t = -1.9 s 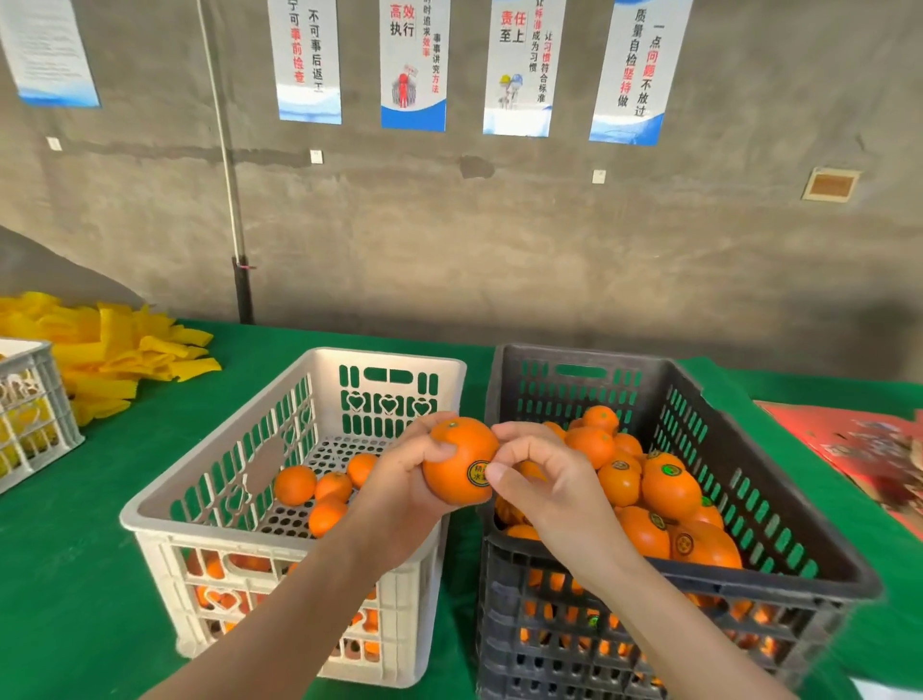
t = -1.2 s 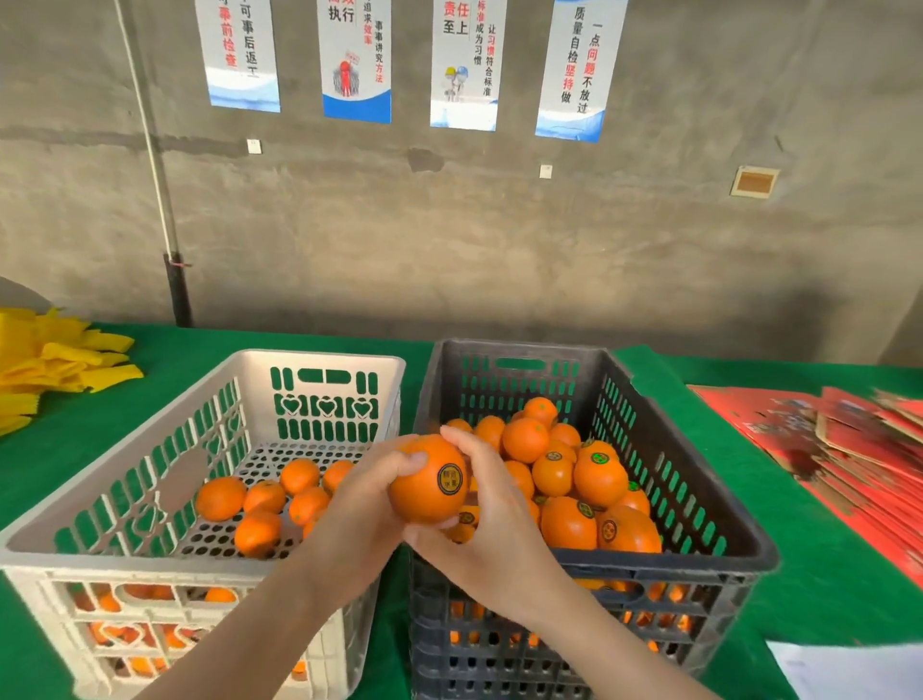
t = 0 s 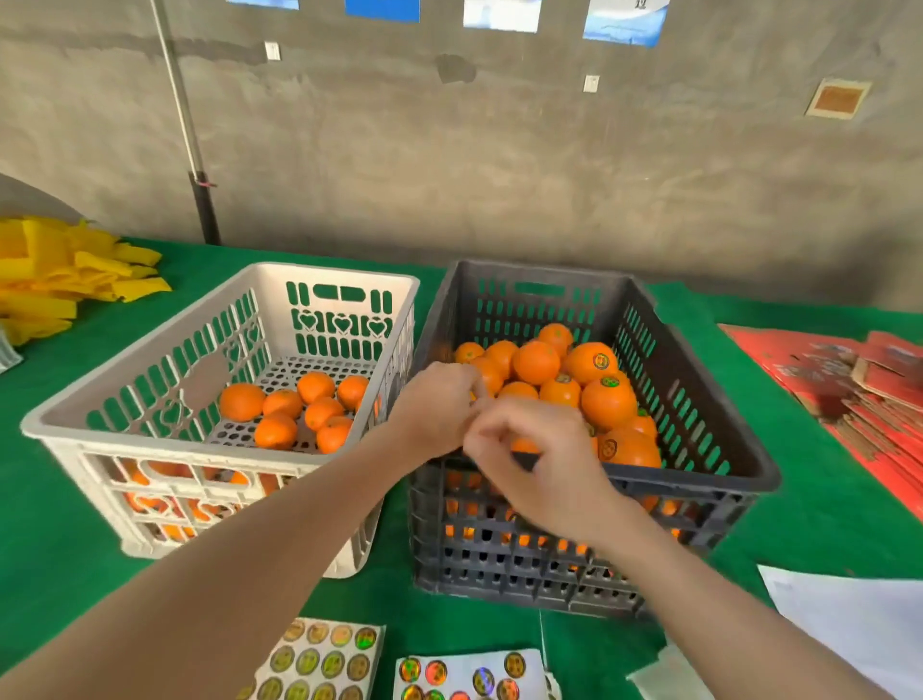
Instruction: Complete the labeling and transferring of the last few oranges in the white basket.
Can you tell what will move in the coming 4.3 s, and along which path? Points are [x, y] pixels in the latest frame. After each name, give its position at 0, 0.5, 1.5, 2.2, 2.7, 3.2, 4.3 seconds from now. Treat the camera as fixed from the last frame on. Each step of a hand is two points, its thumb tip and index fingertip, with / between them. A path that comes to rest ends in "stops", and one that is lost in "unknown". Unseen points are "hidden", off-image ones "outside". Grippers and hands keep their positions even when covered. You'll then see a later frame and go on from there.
orange: [336, 434] [336, 434] [336, 434] [336, 434] [330, 412] [326, 392] [344, 375]
sheet of round stickers: [473, 681] [473, 681] outside hidden hidden hidden hidden
round holographic sticker: hidden hidden hidden [253, 301] [297, 308] [316, 306] [332, 369]
left hand: [484, 394]/[477, 401] [427, 521]/[444, 497] [448, 637]/[448, 661] [189, 369]/[202, 358] unknown
right hand: [463, 427]/[467, 444] [467, 642]/[473, 652] [475, 643]/[471, 653] [297, 360]/[250, 294] [314, 369]/[291, 295] [320, 355]/[312, 298] [326, 361]/[350, 327]

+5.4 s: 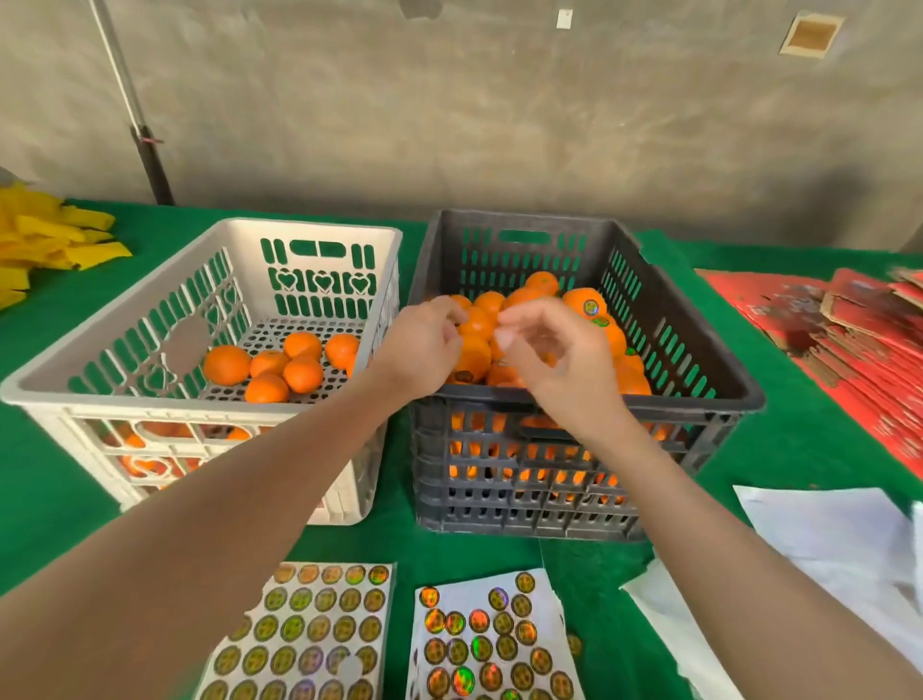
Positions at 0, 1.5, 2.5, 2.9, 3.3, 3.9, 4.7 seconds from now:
orange: [267, 391] [267, 391] [267, 391] [267, 391] [264, 406] [268, 283] [337, 305]
sheet of round stickers: [490, 639] [489, 678] [471, 587] stops
round holographic sticker: hidden [519, 572] [281, 250] [287, 266] [293, 258] [303, 268] [345, 298]
left hand: [448, 324]/[458, 310] [499, 566]/[493, 589] [228, 304]/[251, 289] [278, 352]/[262, 356] [271, 411]/[272, 384] [273, 300]/[301, 265] [328, 281]/[363, 276]
right hand: [495, 334]/[493, 322] [525, 564]/[514, 560] [326, 306]/[283, 241] [302, 320]/[274, 251] [299, 315]/[281, 246] [301, 260]/[289, 258] [342, 292]/[348, 281]

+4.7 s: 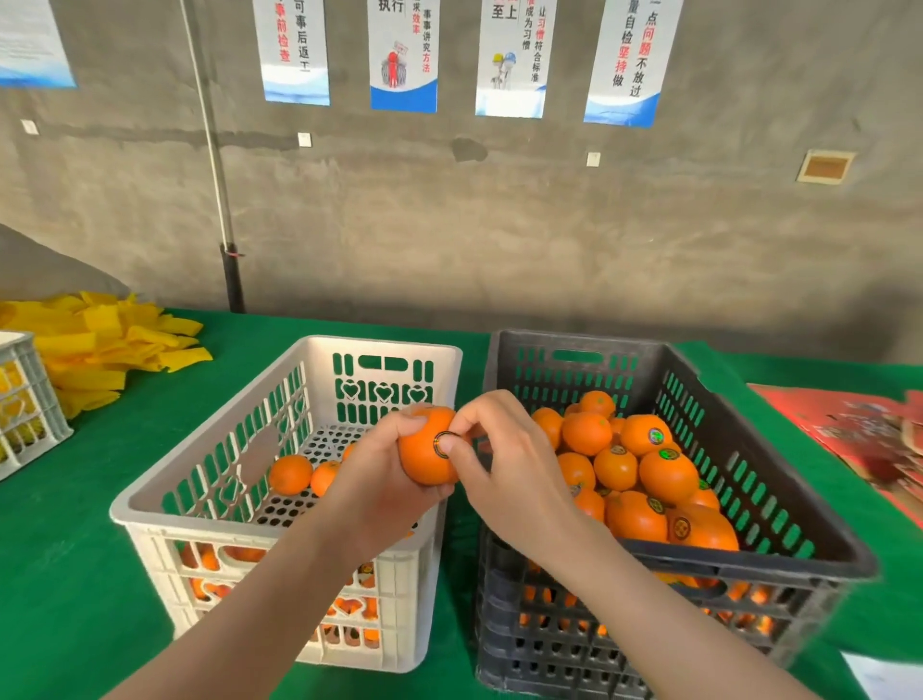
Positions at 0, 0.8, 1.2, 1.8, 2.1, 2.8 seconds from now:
orange: [431, 445] [560, 397] [546, 409] [519, 411] stops
round holographic sticker: [444, 443] [569, 385] hidden hidden hidden hidden
left hand: [428, 424]/[452, 413] [556, 485]/[551, 484] [554, 487]/[549, 488] [555, 494]/[551, 476] [546, 699]/[553, 674] outside
right hand: [443, 437]/[448, 427] [554, 421]/[573, 373] [543, 380]/[555, 349] outside outside outside

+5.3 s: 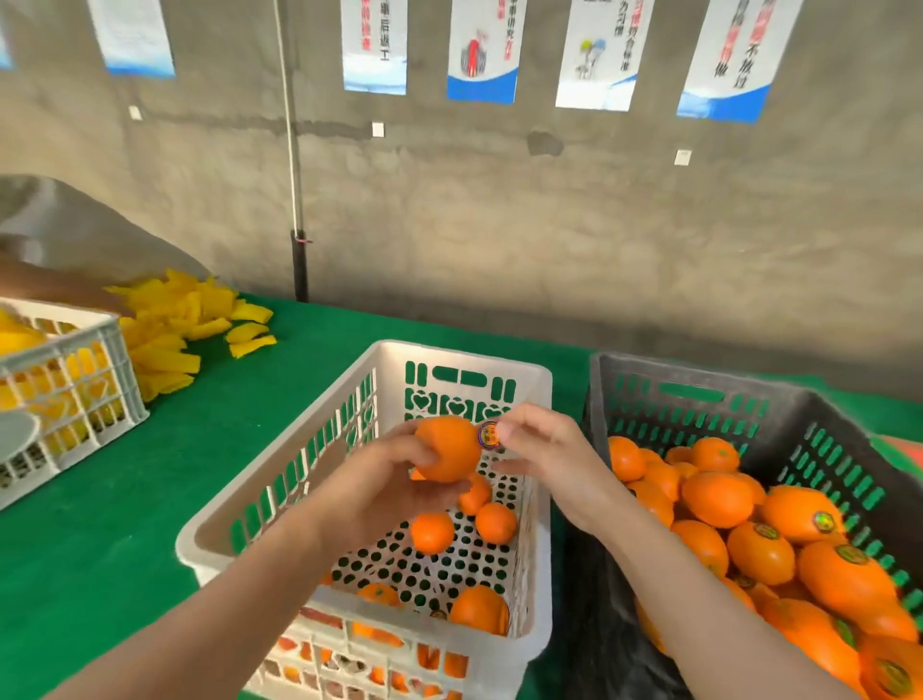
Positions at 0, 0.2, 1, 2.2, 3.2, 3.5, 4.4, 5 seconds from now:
orange: [446, 449] [459, 462] [555, 552] hidden [761, 561] stops
round holographic sticker: [490, 434] [506, 468] [619, 592] hidden hidden hidden hidden hidden
round holographic sticker: hidden hidden hidden outside outside outside outside [424, 438]
left hand: [446, 468]/[463, 428] [463, 457]/[487, 436] [597, 539]/[598, 520] [684, 570]/[695, 545] outside outside outside [390, 495]/[382, 479]
right hand: [485, 437]/[466, 469] [510, 455]/[495, 463] [605, 565]/[629, 564] [797, 625]/[782, 612] outside outside outside [461, 504]/[419, 422]

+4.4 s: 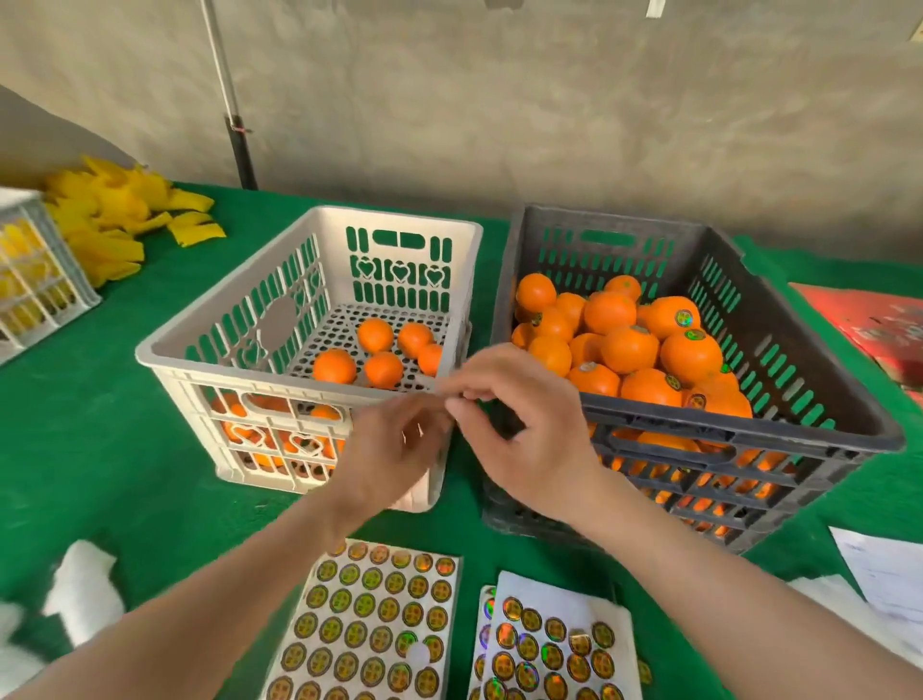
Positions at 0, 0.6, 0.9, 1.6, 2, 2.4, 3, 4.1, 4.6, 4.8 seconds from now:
orange: [335, 368] [335, 368] [334, 370] [356, 263] [387, 264] [476, 297] [605, 264] [571, 286] stops
sheet of round stickers: [560, 645] hidden hidden hidden hidden hidden hidden [555, 680] [561, 664] [571, 664]
round holographic sticker: [431, 384] [335, 249] [349, 250] [368, 245] [397, 253] [493, 293] [617, 252] [556, 278] stops
round holographic sticker: hidden hidden hidden hidden hidden hidden hidden [510, 606] [524, 581] [536, 578]
left hand: [438, 415]/[456, 421] [333, 332]/[326, 323] [352, 380]/[342, 373] [353, 235]/[382, 250] [386, 232]/[417, 247] [467, 263]/[509, 277] [573, 351]/[561, 359] [563, 368]/[565, 345] [503, 562]/[511, 568] [526, 562]/[531, 553]
right hand: [454, 389]/[444, 382] [384, 318]/[338, 248] [383, 313]/[352, 257] [377, 249]/[372, 247] [403, 257]/[405, 259] [456, 304]/[493, 241] [581, 283]/[631, 234] [521, 591]/[545, 594] [533, 555]/[549, 569] [542, 555]/[551, 561]

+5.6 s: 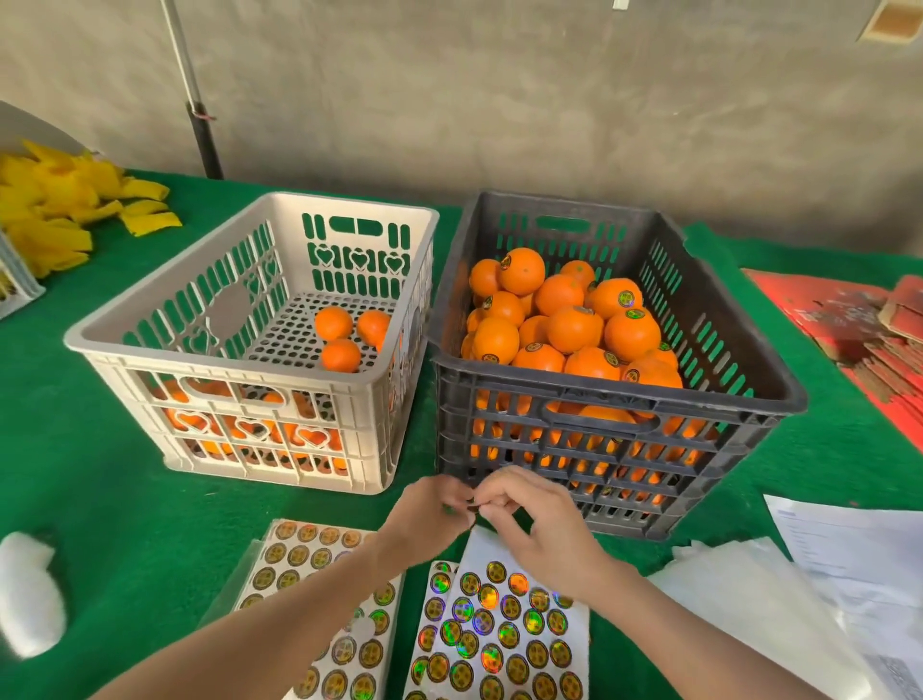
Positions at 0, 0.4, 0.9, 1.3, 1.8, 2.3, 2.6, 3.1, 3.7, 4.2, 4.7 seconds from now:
orange: [340, 357] [340, 357] [340, 357] [348, 347] [316, 251] [346, 255] [374, 272] [481, 284] [585, 262] hidden hidden
round holographic sticker: [473, 505] [330, 239] [341, 217] [350, 209] [349, 164] [366, 257] [389, 270] [493, 282] hidden hidden hidden
left hand: [466, 510]/[476, 505] [315, 278]/[332, 280] [336, 326]/[338, 313] [367, 337]/[345, 335] [289, 210]/[343, 252] [335, 200]/[380, 248] [369, 221]/[402, 266] [460, 236]/[492, 268] [523, 342]/[509, 350] [524, 333]/[502, 346] [482, 445]/[497, 428]
right hand: [482, 500]/[475, 502] [347, 270]/[330, 233] [360, 274]/[336, 214] [362, 255]/[351, 204] [314, 255]/[349, 163] [366, 247]/[359, 254] [388, 259]/[393, 264] [454, 323]/[482, 239] [576, 275]/[614, 240] [503, 419]/[501, 435] [490, 557]/[514, 555]

